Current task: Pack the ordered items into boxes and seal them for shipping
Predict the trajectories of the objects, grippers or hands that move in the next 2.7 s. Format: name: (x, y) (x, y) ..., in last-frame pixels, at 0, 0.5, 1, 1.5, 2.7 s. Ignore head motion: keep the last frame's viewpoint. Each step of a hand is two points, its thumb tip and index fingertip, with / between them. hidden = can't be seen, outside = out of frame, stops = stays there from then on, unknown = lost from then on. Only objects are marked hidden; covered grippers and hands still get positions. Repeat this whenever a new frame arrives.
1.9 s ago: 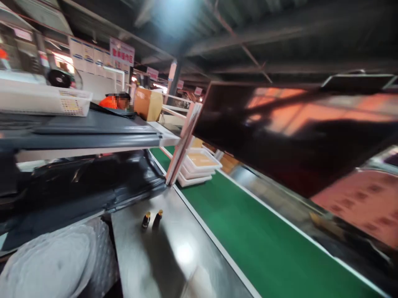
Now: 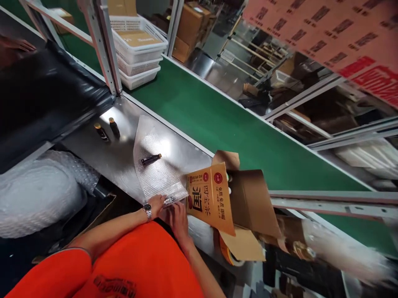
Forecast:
bubble wrap sheet: (157, 166) (159, 167) (159, 168) (161, 163) (152, 154)
small dark bottle with yellow cap: (150, 160) (150, 160) (156, 160) (164, 190) hidden
small dark bottle with yellow cap: (173, 199) (163, 199) (159, 200) (162, 199) hidden
left hand: (161, 208)/(166, 199) (160, 207)/(162, 195) (155, 163)/(153, 160) (161, 193)/(161, 190) (152, 179)/(151, 177)
right hand: (171, 210)/(171, 205) (163, 203)/(164, 198) (162, 203)/(164, 197) (164, 200)/(167, 196) unknown

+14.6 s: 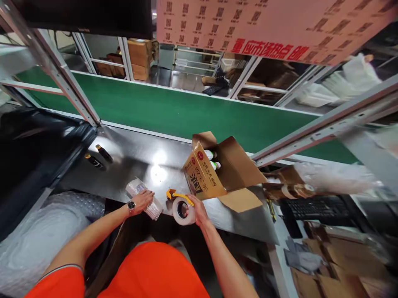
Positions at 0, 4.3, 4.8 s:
bubble wrap sheet: (144, 199) (195, 159) (268, 188)
yellow tape dispenser with tape roll: (182, 208) (183, 197) (183, 197)
left hand: (145, 207)/(154, 200) (189, 162)/(171, 141) (249, 168)/(243, 147)
right hand: (188, 196)/(186, 195) (260, 229)/(254, 220) (268, 191)/(267, 173)

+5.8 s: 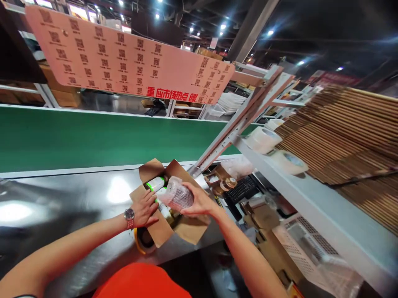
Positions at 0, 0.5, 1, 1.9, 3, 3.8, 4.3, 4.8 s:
bubble wrap sheet: (177, 195) (172, 208) (175, 212) (174, 214) (171, 210) (172, 208) (172, 211) (169, 210)
right hand: (181, 213)/(178, 184) (183, 213)/(165, 197) (185, 214)/(166, 199) (184, 222)/(166, 207) (172, 221)/(170, 215) (176, 219)/(179, 211) (180, 222)/(181, 212) (175, 220)/(178, 213)

